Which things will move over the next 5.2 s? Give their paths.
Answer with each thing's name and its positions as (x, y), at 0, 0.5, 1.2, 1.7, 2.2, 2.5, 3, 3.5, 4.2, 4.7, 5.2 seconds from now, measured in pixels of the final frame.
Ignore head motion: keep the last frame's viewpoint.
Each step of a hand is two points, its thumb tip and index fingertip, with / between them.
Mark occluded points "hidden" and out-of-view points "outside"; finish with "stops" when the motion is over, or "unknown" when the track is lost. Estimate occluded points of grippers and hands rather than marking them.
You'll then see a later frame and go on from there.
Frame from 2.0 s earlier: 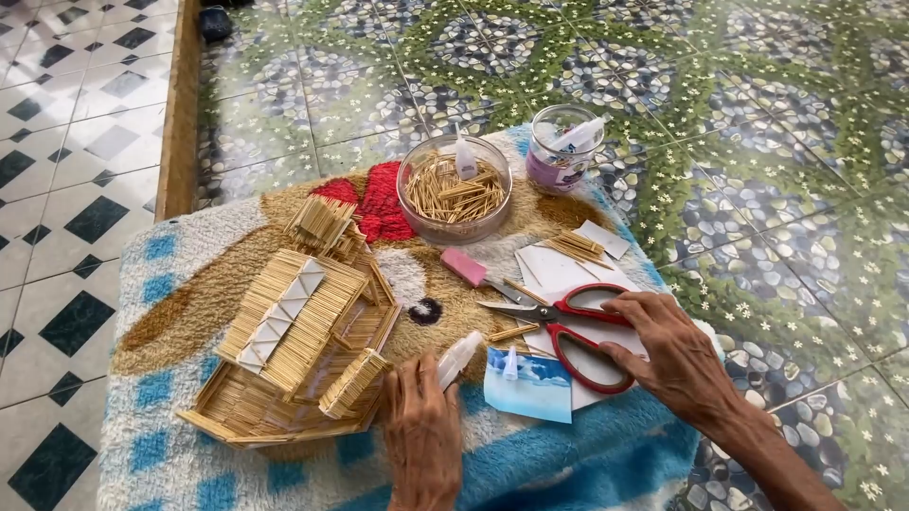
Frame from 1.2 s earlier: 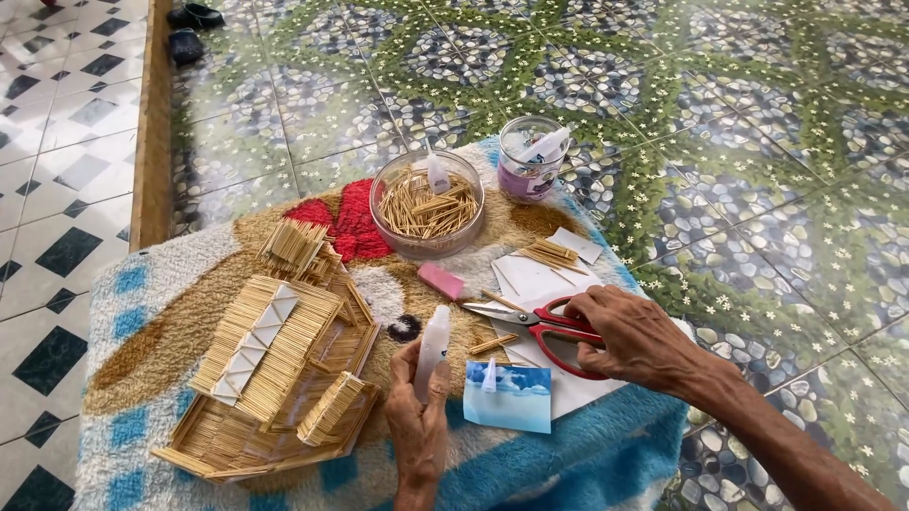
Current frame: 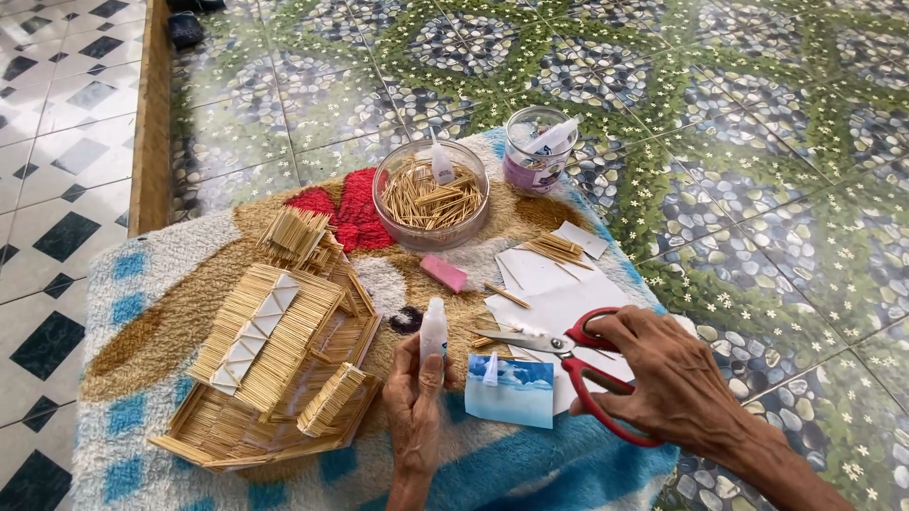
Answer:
red-handled scissors: (565, 348) (540, 367) (547, 375) (525, 372) (528, 403) (540, 432) (546, 441) (546, 452) (548, 462) (550, 469) (548, 473)
translucent white glue bottle without nozzle: (433, 346) (441, 351) (444, 357) (450, 369) (458, 394) (469, 406) (490, 430) (486, 429) (464, 436) stops
left hand: (435, 357)/(435, 332) (441, 357)/(446, 342) (452, 360)/(447, 347) (459, 368)/(461, 355) (470, 397)/(468, 388) (479, 416)/(475, 424) (503, 431)/(492, 437) (499, 440)/(490, 450) (471, 451)/(462, 447) (472, 453)/(457, 451) (465, 458)/(457, 450)
right hand: (568, 409)/(580, 335) (543, 432)/(550, 363) (560, 408)/(557, 368) (530, 452)/(538, 359) (525, 499)/(536, 408) (528, 491)/(564, 456) (552, 473)/(510, 406) (548, 470)/(537, 479) (544, 506)/(552, 473) outside/(566, 484) (538, 505)/(556, 482)

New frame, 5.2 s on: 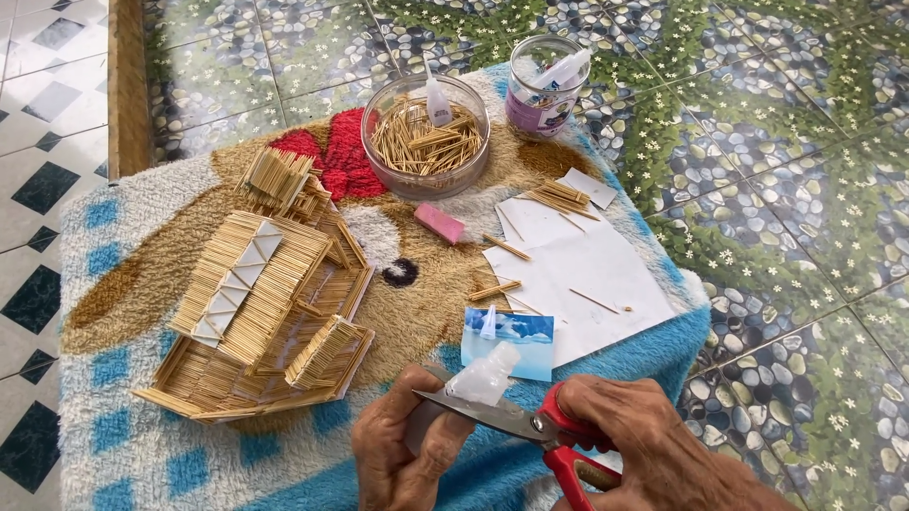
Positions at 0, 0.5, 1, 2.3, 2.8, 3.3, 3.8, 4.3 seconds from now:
red-handled scissors: (547, 431) (539, 427) (538, 430) (535, 384) (540, 384) (541, 388) (531, 363) (518, 360)
translucent white glue bottle without nozzle: (459, 396) (468, 405) (465, 401) (472, 354) (481, 369) (482, 365) (466, 350) (458, 344)
left hand: (459, 417)/(450, 408) (465, 413)/(472, 409) (461, 411)/(465, 404) (471, 365)/(486, 347) (479, 387)/(491, 376) (480, 376)/(491, 367) (469, 363)/(459, 345) (478, 362)/(437, 338)
right hand: (536, 464)/(554, 441) (538, 476)/(543, 429) (520, 483)/(550, 439) (514, 459)/(565, 404) (538, 476)/(546, 374) (525, 463)/(572, 390) (533, 471)/(544, 352) (532, 487)/(530, 352)

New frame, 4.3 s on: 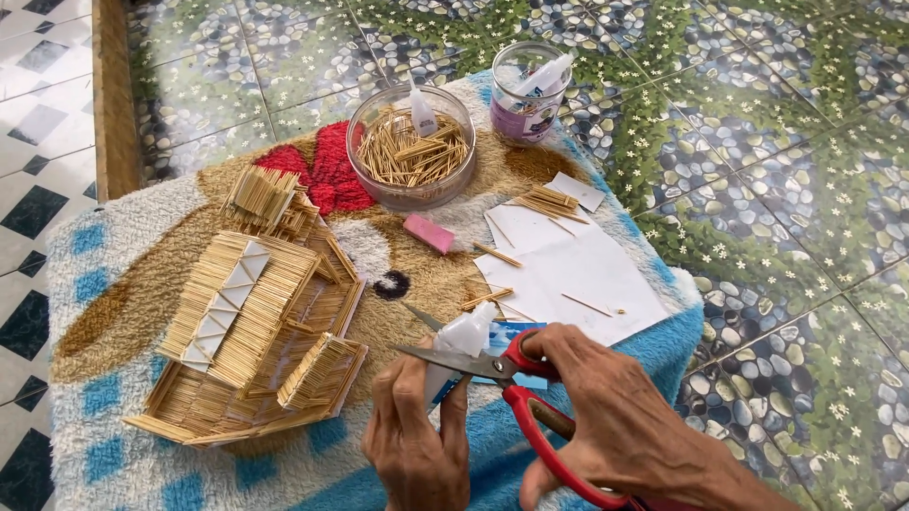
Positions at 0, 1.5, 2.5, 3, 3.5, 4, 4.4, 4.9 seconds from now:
red-handled scissors: (508, 372) (552, 396) (557, 426) (556, 427) (541, 436) (544, 429) (540, 441) (527, 439)
translucent white glue bottle without nozzle: (447, 358) (411, 367) (401, 379) (416, 382) (428, 392) (441, 385) (439, 391) (438, 400)
left hand: (468, 375)/(426, 353) (423, 385)/(408, 365) (415, 395)/(387, 364) (429, 399)/(407, 359) (438, 419)/(408, 373) (448, 399)/(426, 368) (439, 413)/(426, 380) (439, 416)/(426, 392)
right hand: (525, 503)/(521, 362) (583, 505)/(554, 398) (625, 504)/(586, 465) (629, 490)/(584, 462) outside/(555, 455) (538, 497)/(589, 448) (583, 494)/(557, 477) (513, 452)/(542, 433)

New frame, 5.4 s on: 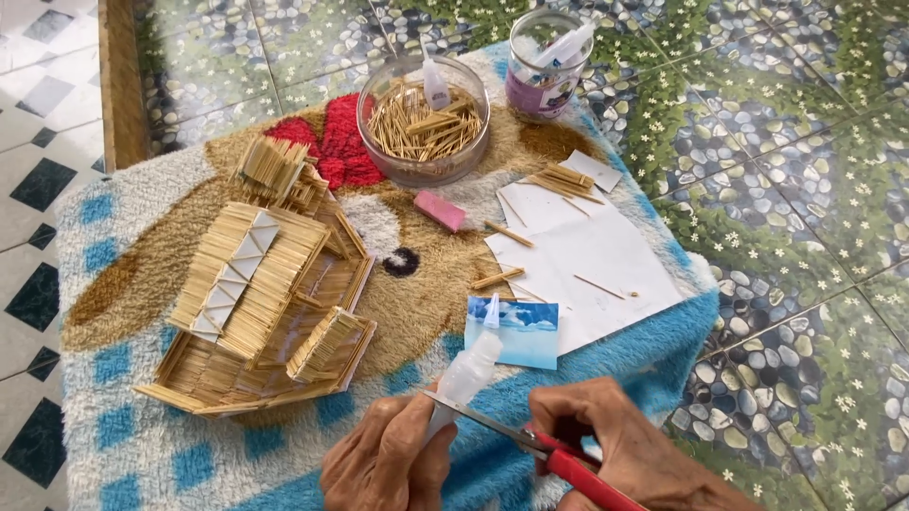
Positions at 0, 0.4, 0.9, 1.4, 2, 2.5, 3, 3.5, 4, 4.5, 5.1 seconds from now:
red-handled scissors: (541, 446) (522, 457) (513, 422) (530, 436) (521, 468) (589, 364) (555, 368) (550, 378) (549, 423) (538, 397) (566, 411)
translucent white glue bottle without nozzle: (450, 397) (441, 397) (428, 380) (444, 408) (425, 414) (409, 354) (412, 360) (431, 371) (416, 378) (400, 372) (409, 374)
left hand: (449, 427)/(438, 391) (429, 417)/(427, 388) (436, 403)/(419, 364) (460, 416)/(433, 379) (422, 439)/(425, 397) (419, 373)/(410, 342) (439, 376)/(403, 349) (448, 387)/(420, 354) (431, 404)/(414, 367) (424, 382)/(388, 354) (436, 387)/(413, 354)
right hand: (567, 507)/(555, 467) (583, 482)/(501, 491) (525, 437)/(526, 417) (488, 494)/(568, 436) (503, 455)/(530, 461) (574, 435)/(605, 388) (549, 470)/(560, 361) (539, 471)/(561, 383) (598, 451)/(547, 466) (540, 500)/(541, 400) (561, 497)/(570, 416)

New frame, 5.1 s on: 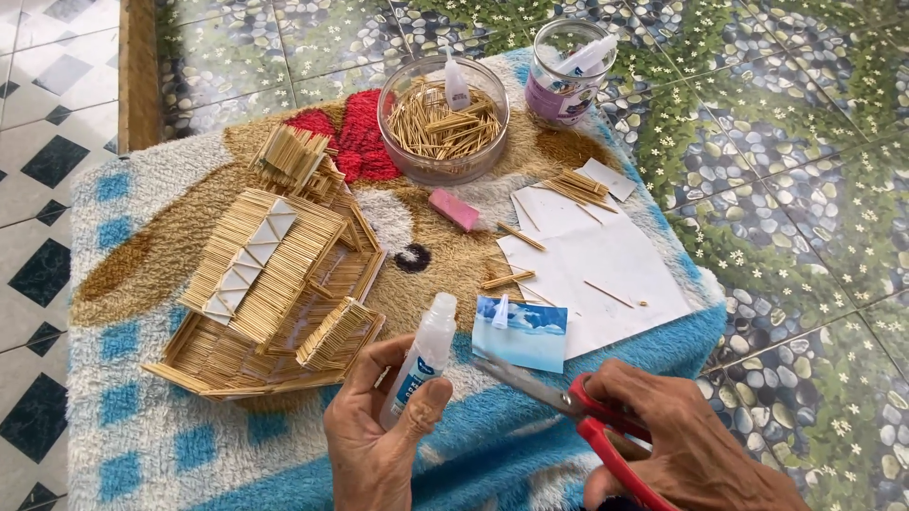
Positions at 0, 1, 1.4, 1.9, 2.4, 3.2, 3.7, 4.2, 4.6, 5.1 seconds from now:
red-handled scissors: (577, 409) (564, 418) (557, 414) (552, 416) (548, 399) (549, 406) (550, 386) (553, 397) (553, 406) (541, 394)
translucent white glue bottle without nozzle: (422, 363) (440, 376) (443, 382) (442, 393) (455, 382) (467, 404) (467, 374) (466, 379) (466, 386) (463, 375)
left hand: (449, 378)/(425, 344) (468, 384)/(433, 348) (469, 392)/(433, 358) (467, 407)/(434, 368) (468, 403)/(447, 358) (480, 413)/(468, 384) (483, 385)/(465, 359) (476, 378)/(474, 369) (472, 388)/(464, 378) (467, 380)/(468, 374)
right hand: (570, 492)/(580, 414) (551, 479)/(565, 421) (544, 489)/(571, 419) (533, 486)/(566, 410) (545, 478)/(551, 379) (524, 488)/(570, 391) (540, 448)/(564, 371) (544, 463)/(586, 396) (539, 471)/(590, 407) (543, 484)/(563, 385)

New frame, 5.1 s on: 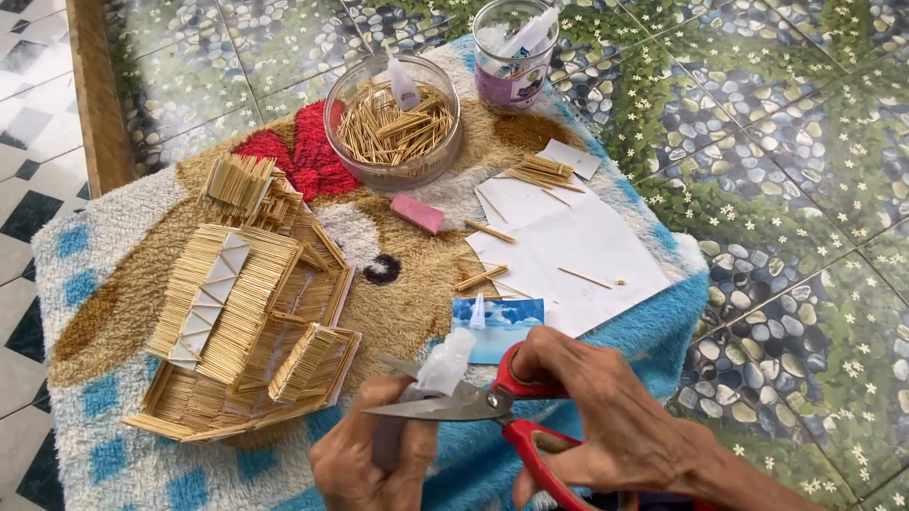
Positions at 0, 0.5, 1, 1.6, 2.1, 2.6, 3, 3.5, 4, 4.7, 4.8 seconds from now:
red-handled scissors: (501, 406) (496, 422) (510, 434) (495, 416) (492, 417) (508, 419) (491, 426) (498, 437) (479, 433) (511, 408) (513, 414)
translucent white glue bottle without nozzle: (420, 397) (429, 411) (438, 417) (428, 409) (424, 424) (433, 430) (423, 428) (429, 432) (353, 428) (362, 421) (366, 420)
left hand: (423, 403)/(427, 395) (417, 416)/(416, 396) (439, 430)/(437, 438) (428, 439)/(421, 410) (418, 430)/(453, 438) (435, 436)/(439, 435) (440, 431)/(415, 448) (434, 454)/(424, 454) (347, 412)/(393, 393) (389, 421)/(350, 406) (391, 418)/(347, 405)
right hand: (507, 503)/(526, 392) (489, 490)/(525, 414) (525, 506)/(539, 431) (508, 452)/(503, 406) (496, 504)/(499, 372) (513, 509)/(509, 371) outside/(495, 385) (494, 485)/(532, 415) outside/(487, 399) (535, 509)/(522, 386) (522, 481)/(517, 402)

